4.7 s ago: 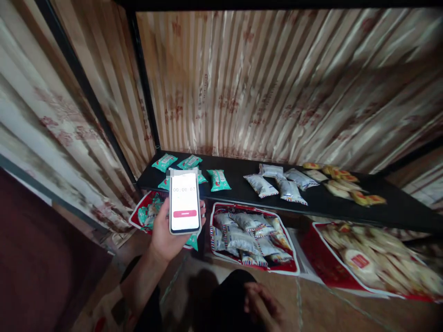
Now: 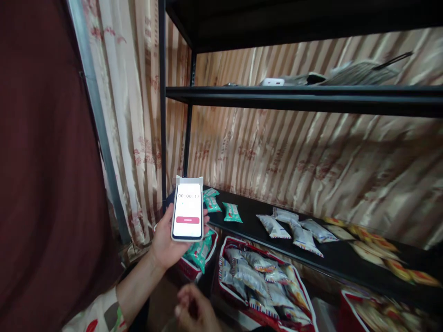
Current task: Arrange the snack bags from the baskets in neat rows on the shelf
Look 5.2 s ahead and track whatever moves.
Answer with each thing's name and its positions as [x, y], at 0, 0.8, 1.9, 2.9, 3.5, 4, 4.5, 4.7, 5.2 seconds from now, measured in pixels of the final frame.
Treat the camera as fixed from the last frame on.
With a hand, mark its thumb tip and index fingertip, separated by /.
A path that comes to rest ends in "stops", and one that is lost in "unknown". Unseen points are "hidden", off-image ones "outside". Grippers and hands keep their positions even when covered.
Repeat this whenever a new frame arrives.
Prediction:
white smartphone: [188, 210] [201, 111] [197, 79] [198, 81] hidden hidden hidden hidden hidden
left hand: [176, 204]/[195, 202] [185, 108]/[211, 104] [193, 77]/[205, 73] [184, 78]/[202, 91] outside outside outside outside outside

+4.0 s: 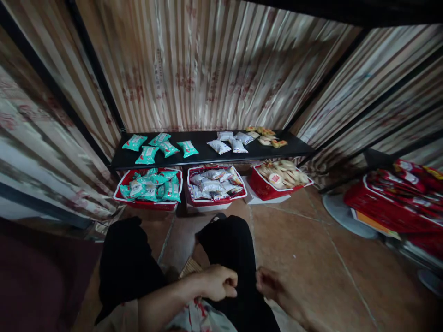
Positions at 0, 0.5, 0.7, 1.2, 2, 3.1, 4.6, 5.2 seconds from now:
teal snack bag: [160, 139] [160, 139] [160, 139] [160, 139] [160, 139] [161, 133] [141, 127] [136, 120]
left hand: [235, 302]/[235, 299] [224, 308]/[224, 312] [205, 283]/[208, 286] [188, 270]/[189, 273] [143, 182]/[144, 183] [127, 147]/[126, 143] [136, 129]/[137, 131] [132, 125]/[130, 123]

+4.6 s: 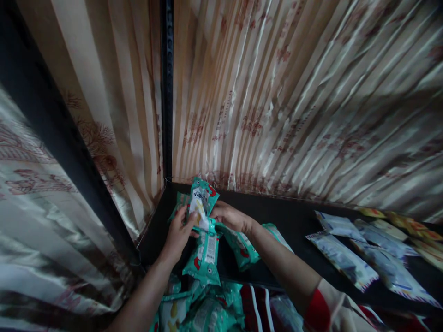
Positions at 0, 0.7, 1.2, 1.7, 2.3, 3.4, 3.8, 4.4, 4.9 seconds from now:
teal snack bag: [202, 203] [193, 183] [181, 172] [184, 174] [178, 174] [178, 166] stops
teal snack bag: [180, 205] [180, 205] [180, 205] [180, 205] [184, 208] [181, 203] [183, 188] [175, 182] [170, 182]
left hand: [197, 213]/[192, 205] [186, 190]/[182, 184] [180, 188]/[179, 184] [179, 197]/[178, 193] [179, 203]/[173, 197] [172, 199]/[173, 202] [179, 204]/[173, 192] [178, 209]/[175, 197] [181, 215]/[185, 212]
right hand: [210, 215]/[200, 209] [196, 186]/[197, 188] unknown

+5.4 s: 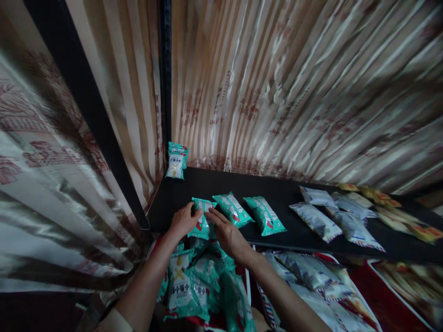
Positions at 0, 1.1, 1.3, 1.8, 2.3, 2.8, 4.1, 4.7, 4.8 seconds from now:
teal snack bag: [203, 219] [194, 194] [193, 185] [180, 175] [174, 174] stops
teal snack bag: [233, 209] [233, 209] [233, 209] [233, 209] [233, 209] [233, 209] [200, 211] [191, 203] [195, 205]
left hand: [200, 210]/[196, 205] [183, 205]/[184, 199] [183, 198]/[183, 191] [172, 185]/[170, 181] [172, 192]/[168, 181] [173, 194]/[174, 183] [192, 207]/[190, 201] [187, 211]/[186, 190] [190, 215]/[192, 192]
right hand: [221, 230]/[205, 214] [195, 205]/[198, 191] [194, 191]/[194, 186] [182, 182]/[185, 173] [177, 180]/[180, 172] [176, 179]/[180, 172] [207, 215]/[203, 208] [195, 208]/[204, 186] [194, 213]/[193, 187]

